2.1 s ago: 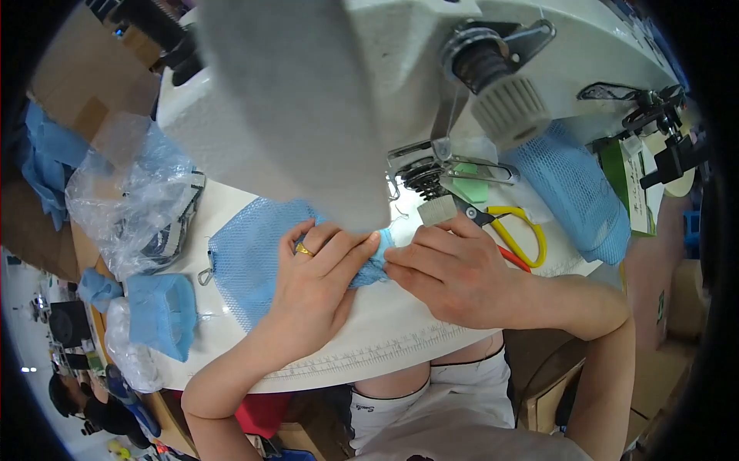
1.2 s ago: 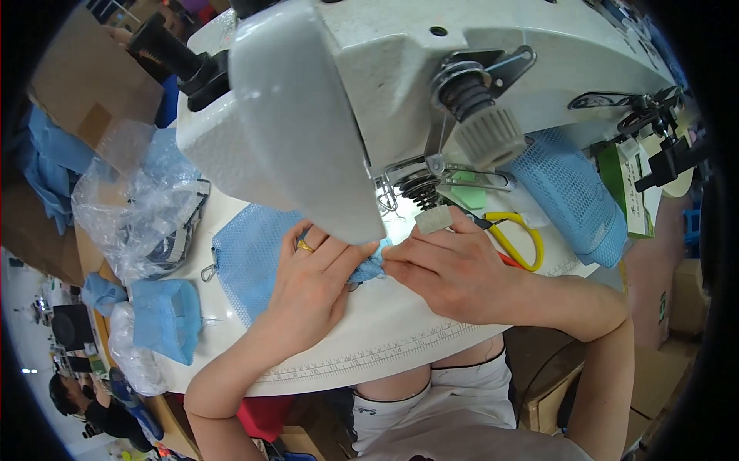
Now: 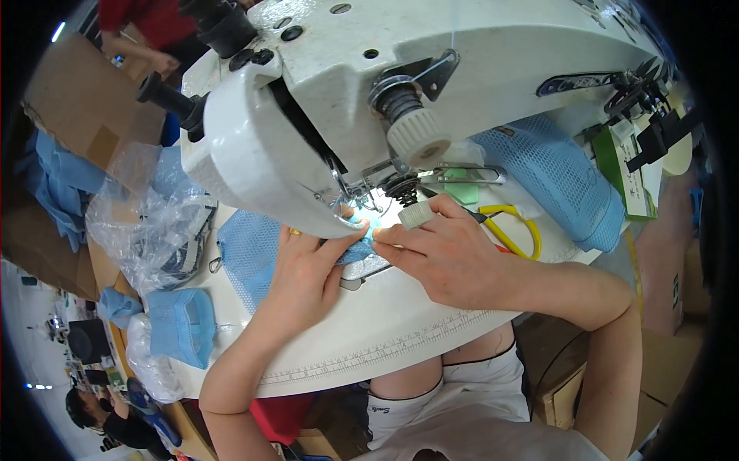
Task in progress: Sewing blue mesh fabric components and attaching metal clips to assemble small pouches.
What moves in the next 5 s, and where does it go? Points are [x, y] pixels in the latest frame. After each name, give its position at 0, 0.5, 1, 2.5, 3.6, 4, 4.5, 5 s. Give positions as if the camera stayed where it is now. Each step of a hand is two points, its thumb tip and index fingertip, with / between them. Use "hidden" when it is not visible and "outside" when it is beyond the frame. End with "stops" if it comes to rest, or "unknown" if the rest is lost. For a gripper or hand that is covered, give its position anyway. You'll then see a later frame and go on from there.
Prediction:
blue mesh pouch: [271, 248] [270, 250] [265, 247] [251, 247] [270, 374] [266, 399] [269, 429] outside
left hand: [331, 264]/[357, 232] [331, 263]/[356, 232] [329, 257]/[356, 223] [291, 261]/[288, 251] [235, 351]/[248, 324] [225, 376]/[240, 350] [217, 407]/[233, 385] [293, 441]/[296, 428]
right hand: [417, 266]/[395, 245] [417, 267]/[397, 247] [412, 264]/[389, 244] [416, 244]/[383, 226] [293, 351]/[292, 331] [300, 388]/[280, 366] [282, 410]/[260, 395] [296, 454]/[294, 431]

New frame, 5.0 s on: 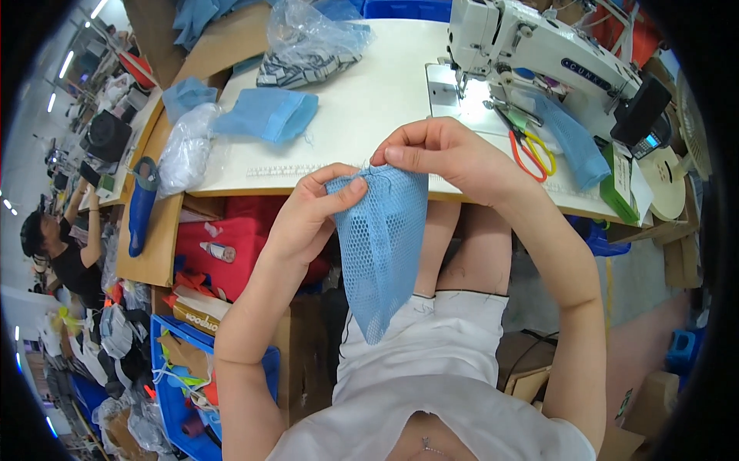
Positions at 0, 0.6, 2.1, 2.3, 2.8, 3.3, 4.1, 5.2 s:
blue mesh pouch: [380, 240] [425, 294] [461, 234] [448, 238] [453, 286] [463, 285] [452, 249] [436, 226]
metal thread snips: [522, 112] [522, 112] [522, 112] [522, 112] [522, 112] [522, 112] [511, 106] [462, 212]
left hand: [360, 182]/[365, 178] [383, 245]/[399, 246] [404, 218]/[397, 212] [402, 214]/[397, 209] [452, 244]/[445, 239] [467, 265]/[449, 226] [439, 225]/[416, 210] [425, 204]/[403, 192]
right hand: [385, 161]/[378, 162] [409, 215]/[410, 219] [524, 225]/[521, 207] [496, 244]/[497, 224] [470, 249]/[470, 237] [478, 239]/[481, 243] [521, 114]/[520, 106] [480, 213]/[458, 253]

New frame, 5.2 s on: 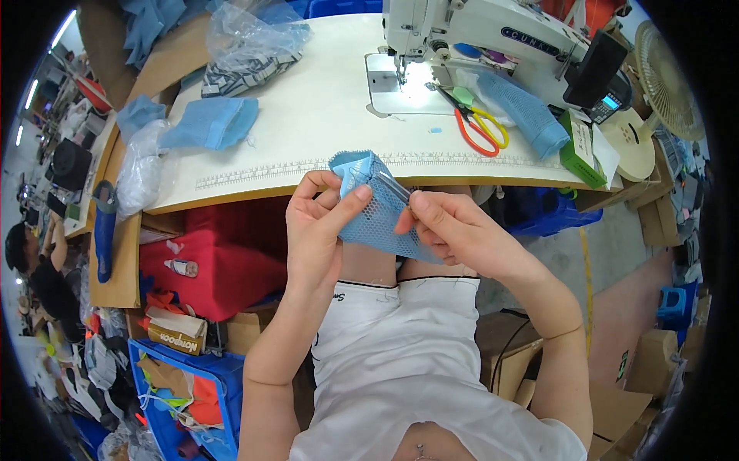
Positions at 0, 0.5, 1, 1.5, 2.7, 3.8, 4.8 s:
blue mesh pouch: [378, 212] [375, 213] [388, 225] [394, 236] [381, 247] [394, 277] [373, 256]
metal thread snips: [403, 194] [399, 198] [392, 203] [425, 173] [417, 201] [412, 187] [413, 245]
left hand: [363, 191]/[340, 181] [364, 193]/[341, 184] [377, 205]/[355, 192] [378, 213]/[357, 190] [372, 218]/[343, 203] [375, 221]/[349, 210] [362, 219]/[339, 197]
right hand: [420, 191]/[406, 237] [417, 194]/[409, 237] [407, 205]/[415, 241] [407, 198]/[411, 190] [402, 219]/[402, 209] [396, 217]/[396, 218] [425, 222]/[399, 270]

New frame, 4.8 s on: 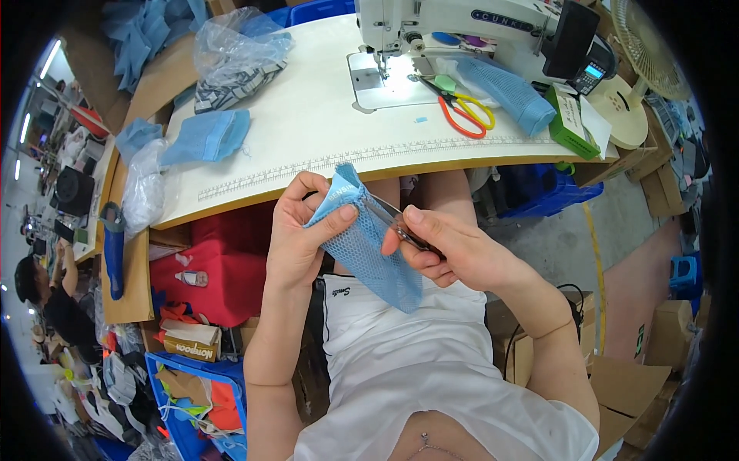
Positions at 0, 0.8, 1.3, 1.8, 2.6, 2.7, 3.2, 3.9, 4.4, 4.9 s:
blue mesh pouch: [367, 244] [372, 249] [368, 252] [375, 265] [389, 287] [389, 277] [395, 263] [396, 300] [388, 279] [385, 276]
metal thread snips: [402, 228] [390, 222] [391, 217] [414, 183] [403, 197] [406, 190] [405, 215] [415, 198] [420, 252] [416, 253]
left hand: [353, 210]/[330, 191] [354, 215]/[330, 197] [359, 219]/[339, 197] [366, 227]/[347, 203] [371, 233]/[352, 219] [375, 227]/[356, 212] [385, 237]/[379, 219] [385, 231]/[388, 221] [378, 231]/[379, 217] [378, 233]/[379, 215]
right hand: [412, 206]/[393, 255] [404, 216]/[397, 250] [405, 219]/[411, 250] [425, 208]/[416, 223] [395, 227]/[393, 227] [395, 219]/[393, 221] [399, 233]/[399, 217] [402, 218]/[402, 215] [431, 229]/[403, 275] [429, 230]/[402, 277]

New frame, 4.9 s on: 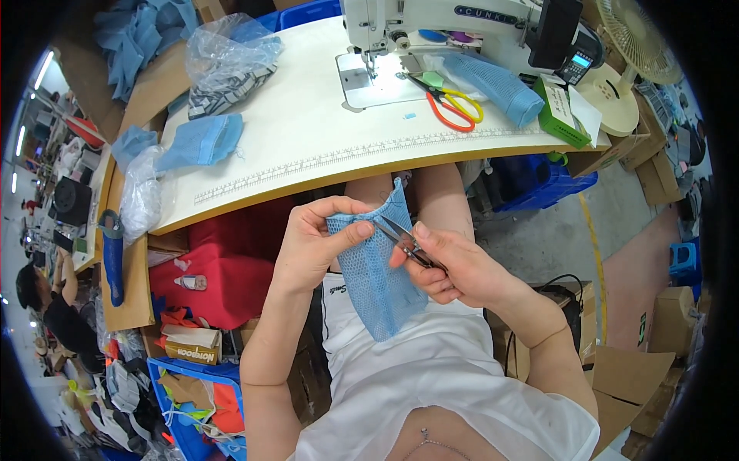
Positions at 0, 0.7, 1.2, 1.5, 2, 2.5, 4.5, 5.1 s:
blue mesh pouch: [379, 269] [381, 269] [383, 270] [386, 273] [385, 278] [399, 293] [393, 287] [387, 284]
metal thread snips: [409, 244] [406, 240] [404, 239] [405, 229] [401, 237] [415, 203] [420, 210] [414, 204]
left hand: [370, 227]/[370, 209] [370, 224]/[370, 208] [366, 221]/[369, 206] [370, 223]/[374, 210] [382, 231]/[380, 226] [368, 222]/[377, 222] [391, 256]/[388, 249] [390, 251]/[382, 239]
right hand: [420, 222]/[396, 269] [418, 224]/[399, 265] [416, 223]/[398, 264] [421, 216]/[401, 253] [403, 244]/[404, 233] [395, 229]/[397, 219] [414, 235]/[416, 233] [405, 223]/[406, 228]

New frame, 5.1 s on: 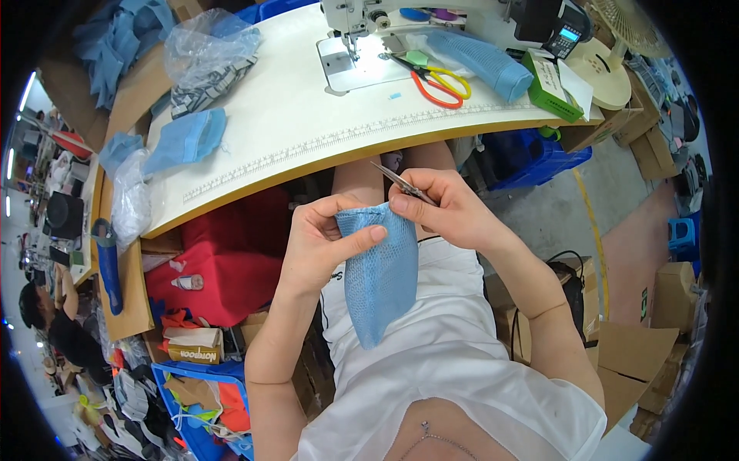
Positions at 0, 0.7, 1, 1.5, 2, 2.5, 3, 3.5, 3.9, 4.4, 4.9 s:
blue mesh pouch: [381, 269] [384, 261] [401, 270] [392, 260] [393, 273] [395, 270] [393, 266] [337, 250] [220, 245] [246, 239] [246, 241]
metal thread snips: [404, 184] [394, 198] [401, 181] [404, 176] [392, 169] [403, 165] [408, 183] [384, 140] [345, 174] [339, 181] [342, 206]
left hand: [382, 235]/[373, 222] [379, 213]/[377, 212] [367, 201]/[372, 202] [373, 221]/[374, 214] [372, 213]/[382, 208] [377, 214]/[384, 210] [389, 237]/[386, 222] [315, 228]/[314, 224] [171, 258]/[176, 255] [214, 280]/[214, 255] [219, 291]/[206, 261]
right hand: [395, 205]/[397, 210] [387, 217]/[389, 209] [388, 205]/[392, 210] [387, 194]/[390, 202] [390, 186]/[393, 205] [397, 181]/[405, 200] [394, 219]/[403, 215] [376, 160]/[381, 173] [335, 187]/[352, 204] [303, 211]/[336, 203] [322, 213]/[334, 219]

